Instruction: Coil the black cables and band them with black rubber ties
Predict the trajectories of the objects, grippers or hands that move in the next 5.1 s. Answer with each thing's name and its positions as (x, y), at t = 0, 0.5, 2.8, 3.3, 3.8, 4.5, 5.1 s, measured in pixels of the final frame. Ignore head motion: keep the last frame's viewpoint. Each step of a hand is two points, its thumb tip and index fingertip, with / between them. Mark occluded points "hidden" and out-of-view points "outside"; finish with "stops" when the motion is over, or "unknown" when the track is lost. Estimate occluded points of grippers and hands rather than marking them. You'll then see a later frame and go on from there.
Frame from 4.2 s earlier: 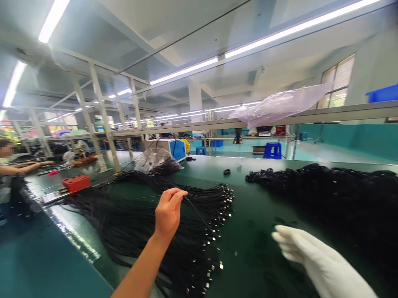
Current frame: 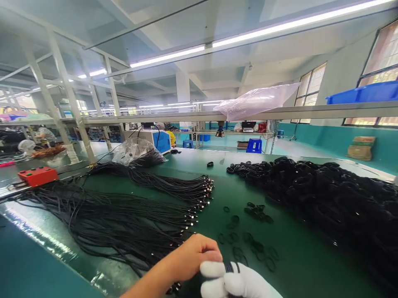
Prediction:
black cable: (230, 268) (239, 262) hidden outside (229, 275) (234, 274) (232, 282)
left hand: (218, 263)/(217, 272) (220, 278)/(220, 289) unknown

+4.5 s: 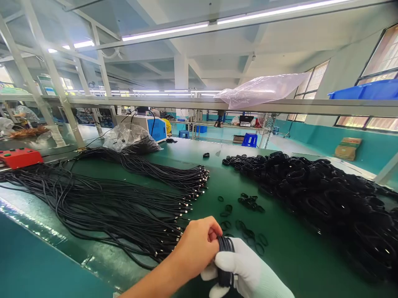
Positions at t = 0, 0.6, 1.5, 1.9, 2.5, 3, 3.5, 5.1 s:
black cable: (226, 258) (223, 265) (226, 251) (227, 257) (222, 263) (242, 237) (239, 235) (239, 253)
black rubber tie: hidden hidden hidden hidden hidden hidden (222, 239) (224, 267)
left hand: (213, 244)/(220, 243) (213, 249)/(215, 240) (212, 257)/(217, 245) (207, 242)/(212, 237) (205, 248)/(212, 247) (214, 230)/(217, 227) (226, 230)/(220, 240) unknown
right hand: (216, 260)/(201, 252) (214, 263)/(204, 262) (219, 238)/(210, 242) (221, 251)/(208, 251) (211, 265)/(203, 261) (240, 227)/(228, 226) (220, 229)/(225, 225) (223, 264)/(222, 245)

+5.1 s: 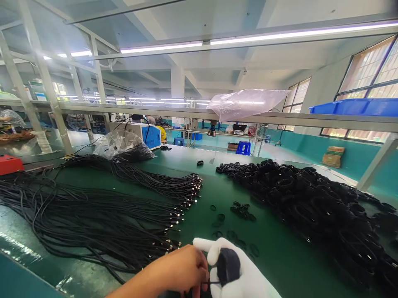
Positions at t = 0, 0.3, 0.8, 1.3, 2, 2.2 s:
black cable: (228, 266) (227, 257) (218, 272) (214, 269) (211, 261) (206, 258)
right hand: (211, 278)/(212, 258) (222, 273)/(211, 248) (216, 253)/(203, 268) (218, 247)/(201, 265) (212, 236)/(195, 258) (208, 248)/(194, 249)

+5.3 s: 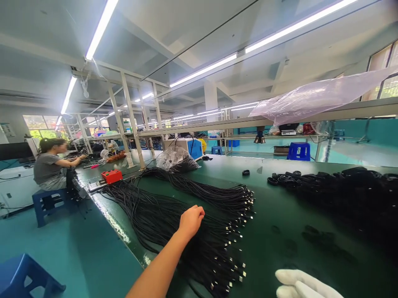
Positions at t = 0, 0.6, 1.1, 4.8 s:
black cable: (203, 217) (214, 212) (289, 291) outside
left hand: (204, 217)/(203, 212) (216, 210)/(215, 205) (276, 273)/(285, 279) (280, 293)/outside

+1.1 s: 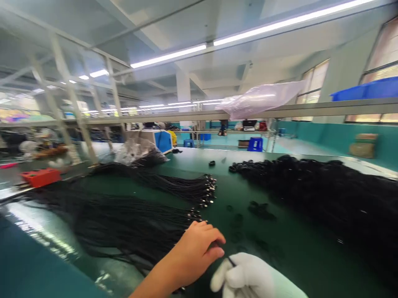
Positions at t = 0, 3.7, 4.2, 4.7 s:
black cable: (229, 259) (235, 270) (247, 255) (240, 274)
left hand: (221, 248)/(228, 251) (224, 263)/(226, 269) (225, 269)/(229, 278) (235, 266)/(230, 262)

